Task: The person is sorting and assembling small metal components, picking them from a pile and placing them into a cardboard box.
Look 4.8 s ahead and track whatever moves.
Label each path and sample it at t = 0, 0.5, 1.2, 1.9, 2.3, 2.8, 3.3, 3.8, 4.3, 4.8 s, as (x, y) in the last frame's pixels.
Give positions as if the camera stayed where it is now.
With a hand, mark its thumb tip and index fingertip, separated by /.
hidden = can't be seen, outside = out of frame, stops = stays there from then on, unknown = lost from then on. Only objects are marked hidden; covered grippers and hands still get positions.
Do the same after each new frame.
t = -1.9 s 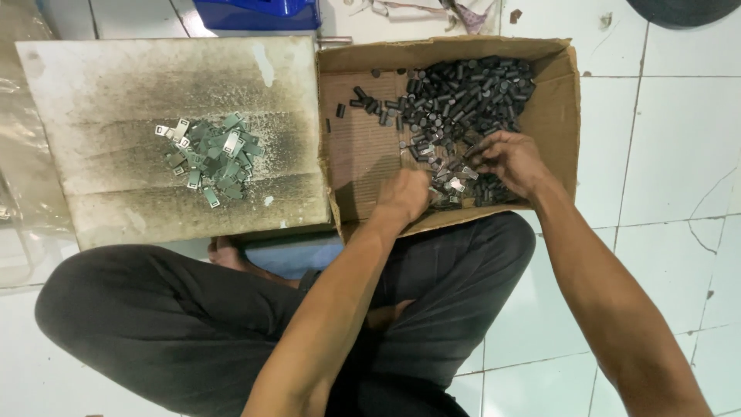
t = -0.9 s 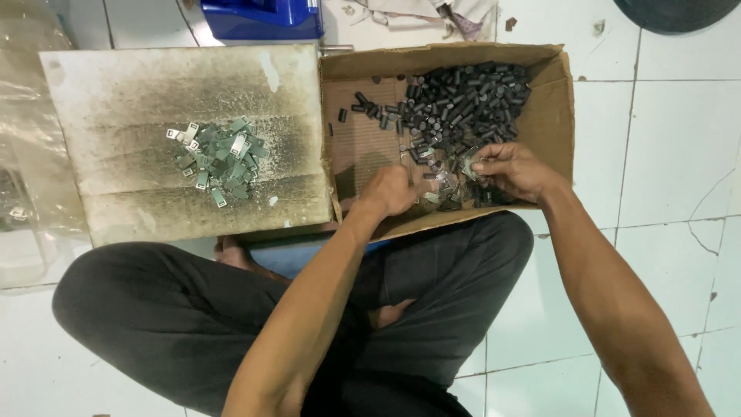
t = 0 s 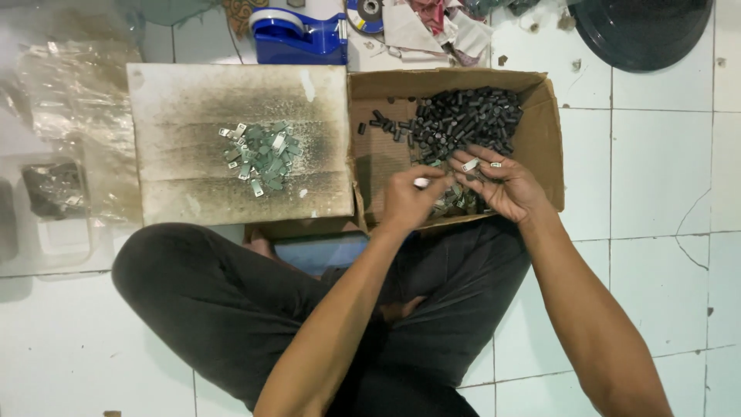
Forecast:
pile of small flat metal plates: (263, 156) (263, 156) (263, 156) (275, 162) (262, 150) (245, 148) (271, 163) stops
handful of small metal plates: (465, 169) (465, 190) (369, 182) hidden hidden hidden hidden hidden hidden hidden
left hand: (450, 183)/(443, 172) (455, 199)/(455, 193) (275, 148)/(352, 143) (180, 137)/(208, 117) (217, 150)/(210, 129) (247, 161)/(220, 133) (411, 205)/(409, 189) (428, 198)/(429, 201) (439, 208)/(432, 201) (439, 213)/(438, 212)
right hand: (484, 168)/(472, 146) (474, 175)/(456, 159) (425, 146)/(396, 149) (259, 229)/(273, 141) (244, 164)/(234, 129) (221, 164)/(219, 140) (478, 168)/(478, 159) (466, 189)/(469, 182) (525, 197)/(527, 195) (505, 201)/(517, 198)

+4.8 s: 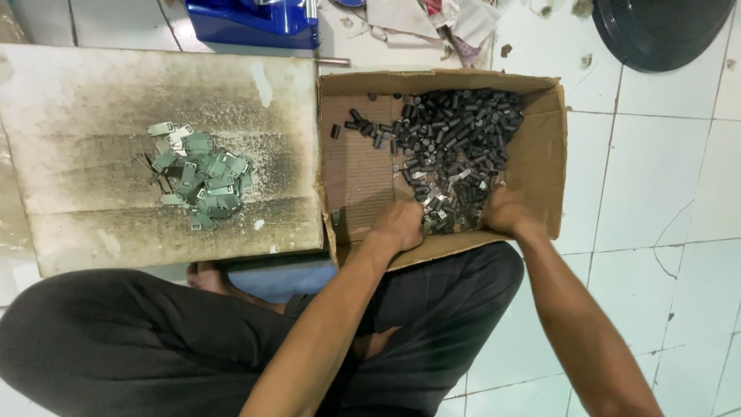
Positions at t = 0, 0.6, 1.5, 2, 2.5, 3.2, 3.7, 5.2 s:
handful of small metal plates: hidden hidden (429, 211) (428, 204) (426, 199) (427, 190) hidden (406, 214)
left hand: (415, 232)/(412, 228) (423, 232)/(425, 228) (414, 193)/(407, 180) (423, 171)/(440, 175) (415, 166)/(435, 165) (414, 172)/(443, 167) (392, 173)/(402, 191) (408, 178)/(419, 191)
right hand: (484, 210)/(496, 206) (492, 216)/(485, 212) (442, 213)/(438, 202) (449, 210)/(442, 190) (454, 201)/(460, 182) (419, 208)/(425, 207) (452, 207)/(449, 195) (442, 229)/(419, 195)

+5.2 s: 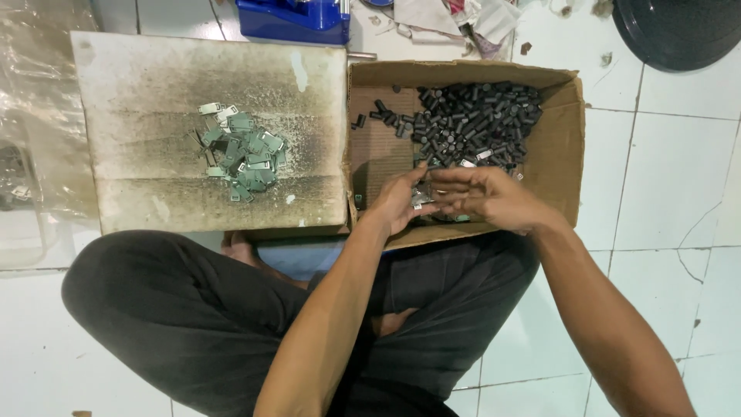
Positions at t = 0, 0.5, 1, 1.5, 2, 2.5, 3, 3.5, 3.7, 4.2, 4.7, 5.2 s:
pile of small flat metal plates: (244, 152) (244, 152) (244, 152) (244, 152) (244, 152) (244, 152) (244, 152) (244, 152) (244, 152) (244, 152) (268, 150) (247, 137)
handful of small metal plates: (421, 196) hidden hidden hidden hidden hidden (404, 190) (423, 187) (421, 190) (333, 178) hidden hidden
left hand: (424, 161)/(434, 175) (401, 158)/(408, 178) (410, 177)/(405, 192) (396, 208)/(393, 209) (409, 196)/(405, 199) (387, 199)/(390, 204) (400, 161)/(409, 172) (413, 153)/(435, 164) (411, 156)/(430, 161) (307, 157)/(325, 152) (165, 133)/(189, 111) (154, 126)/(173, 106)
right hand: (455, 206)/(433, 175) (471, 174)/(472, 161) (470, 157)/(470, 150) (427, 217)/(432, 192) (445, 193)/(442, 190) (426, 202)/(426, 188) (460, 184)/(458, 165) (464, 182)/(465, 167) (456, 188)/(449, 170) (347, 191)/(346, 163) (270, 220)/(284, 136) (194, 152)/(186, 112)

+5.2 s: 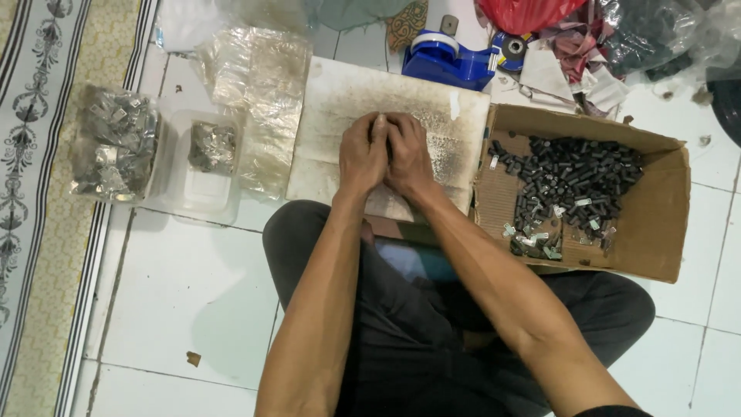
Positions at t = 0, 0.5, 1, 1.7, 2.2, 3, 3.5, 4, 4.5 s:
pile of small flat metal plates: (402, 148) (387, 141) (388, 137) (375, 158) stops
left hand: (383, 115)/(380, 114) (387, 123)/(382, 117) (383, 128)/(379, 124) (490, 176)/(499, 161) (496, 182)/(486, 172) (515, 183)/(513, 170) (521, 208)/(521, 206) (526, 219)/(517, 217) (523, 203)/(525, 208)
right hand: (371, 149)/(376, 123) (375, 137)/(385, 126) (397, 131)/(389, 126) (502, 153)/(498, 150) (569, 209)/(574, 197) (593, 192)/(595, 186) (531, 210)/(534, 210) (550, 207)/(550, 207) (576, 207)/(583, 208)

